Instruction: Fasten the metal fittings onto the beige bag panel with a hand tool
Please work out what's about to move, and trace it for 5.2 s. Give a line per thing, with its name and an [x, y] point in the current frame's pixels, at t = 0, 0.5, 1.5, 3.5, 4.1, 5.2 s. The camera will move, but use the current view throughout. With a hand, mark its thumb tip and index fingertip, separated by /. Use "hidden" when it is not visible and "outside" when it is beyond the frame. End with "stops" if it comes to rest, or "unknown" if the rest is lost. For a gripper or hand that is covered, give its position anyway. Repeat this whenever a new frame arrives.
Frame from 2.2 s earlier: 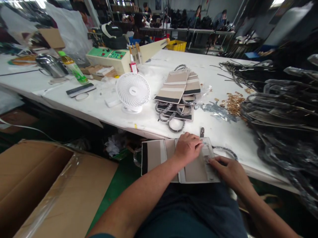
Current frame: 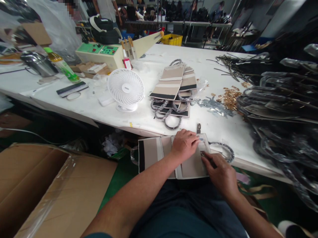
beige and burgundy bag panel with handles: [175, 159] [176, 157] [177, 158] [182, 163] [182, 163] [180, 158]
dark-handled metal hand tool: [210, 161] [209, 161] [222, 132] [209, 128] [225, 126] [221, 133]
left hand: [199, 141]/[199, 141] [198, 141]/[199, 140] [199, 140]/[198, 140] [198, 139]/[190, 137] [198, 138]/[190, 138] [198, 180]/[207, 158]
right hand: [205, 157]/[204, 155] [206, 157]/[203, 154] [230, 115]/[229, 129] [210, 115]/[215, 129] [215, 116]/[220, 128] [216, 118]/[221, 131]

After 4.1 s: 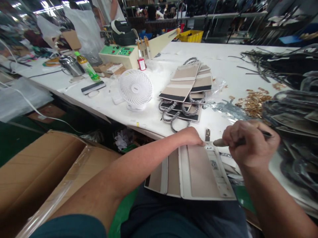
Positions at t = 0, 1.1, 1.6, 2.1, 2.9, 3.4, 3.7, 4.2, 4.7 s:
beige and burgundy bag panel with handles: [185, 171] [184, 166] [185, 165] [185, 164] [184, 166] [183, 165] [184, 164] [190, 159] [199, 218]
dark-handled metal hand tool: [238, 140] [233, 147] [238, 160] [234, 157] [214, 158] [237, 158] [233, 162] outside outside
left hand: [207, 147]/[197, 146] [201, 194]/[215, 172] [204, 193]/[216, 169] [204, 192]/[215, 168] [202, 193]/[213, 168] [203, 194]/[214, 170] [204, 194]/[213, 170] [187, 174]/[194, 155] [155, 201]/[168, 150]
right hand: [227, 127]/[233, 142] [229, 129]/[234, 145] [243, 142]/[248, 157] [249, 141]/[252, 152] [200, 148]/[209, 162] [227, 142]/[236, 159] [224, 150]/[230, 166] outside unknown

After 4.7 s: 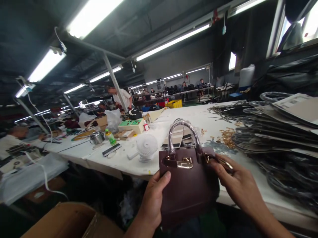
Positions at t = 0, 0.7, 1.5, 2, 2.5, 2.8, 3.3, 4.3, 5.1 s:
beige and burgundy bag panel with handles: [189, 185] [190, 182] [179, 177] [213, 199] [239, 215] [239, 209] [238, 206] [235, 197] [241, 204]
dark-handled metal hand tool: [224, 164] hidden hidden hidden [216, 174] [214, 171] [212, 171] [207, 173] [205, 173]
left hand: [171, 173]/[174, 165] [167, 159]/[173, 163] [188, 174]/[181, 154] [180, 175]/[161, 149] [203, 202]/[204, 197] [205, 196]/[208, 199] [209, 194]/[211, 199] [207, 185]/[211, 192] [208, 190]/[211, 193]
right hand: [211, 161]/[212, 165] [215, 157]/[221, 175] unknown

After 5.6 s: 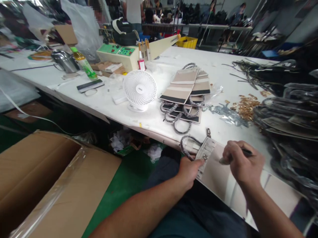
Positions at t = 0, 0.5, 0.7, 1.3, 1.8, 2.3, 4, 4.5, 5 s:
beige and burgundy bag panel with handles: [246, 188] [255, 193] [255, 191] [254, 190] [254, 188] [255, 189] [248, 178] [245, 180] [241, 187]
dark-handled metal hand tool: [238, 156] [219, 148] [218, 148] [216, 151] [215, 152] [232, 162] [242, 124] [245, 122] [229, 153]
small silver metal plate: hidden hidden hidden hidden hidden hidden hidden [234, 121] [209, 141]
left hand: [206, 161]/[207, 161] [197, 158]/[189, 149] [202, 157]/[201, 139] [207, 156]/[210, 142] [207, 157]/[209, 142] [206, 158]/[210, 142] [206, 152]/[208, 142] stops
right hand: [227, 141]/[229, 155] [215, 147]/[212, 146] [215, 146]/[212, 145] [214, 150]/[212, 148] [214, 150]/[212, 149] [212, 150]/[213, 152] [235, 123]/[235, 125] [235, 123]/[234, 123] [212, 144]/[209, 145]

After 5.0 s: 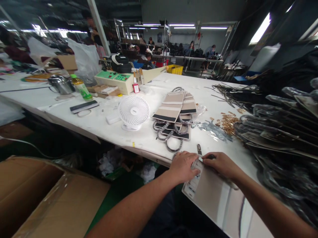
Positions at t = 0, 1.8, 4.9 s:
beige and burgundy bag panel with handles: [236, 206] [239, 197] [230, 197]
dark-handled metal hand tool: [220, 169] hidden [207, 147]
left hand: [200, 171]/[200, 159] [201, 160]/[197, 160] [202, 161]/[198, 160]

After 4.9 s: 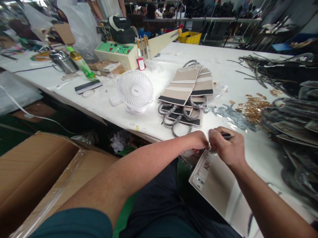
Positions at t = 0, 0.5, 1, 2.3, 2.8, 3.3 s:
beige and burgundy bag panel with handles: [246, 202] [248, 205] [254, 203] hidden hidden hidden
dark-handled metal hand tool: [223, 139] [229, 145] [238, 148] hidden [201, 146] [203, 149]
left hand: [211, 151]/[206, 150] [210, 148]/[205, 151] [209, 147]/[205, 150] [308, 213]/outside [203, 145]/[207, 147] [208, 147]/[210, 151]
right hand: [210, 132]/[216, 145] [223, 131]/[232, 146] [233, 134]/[235, 148] unknown

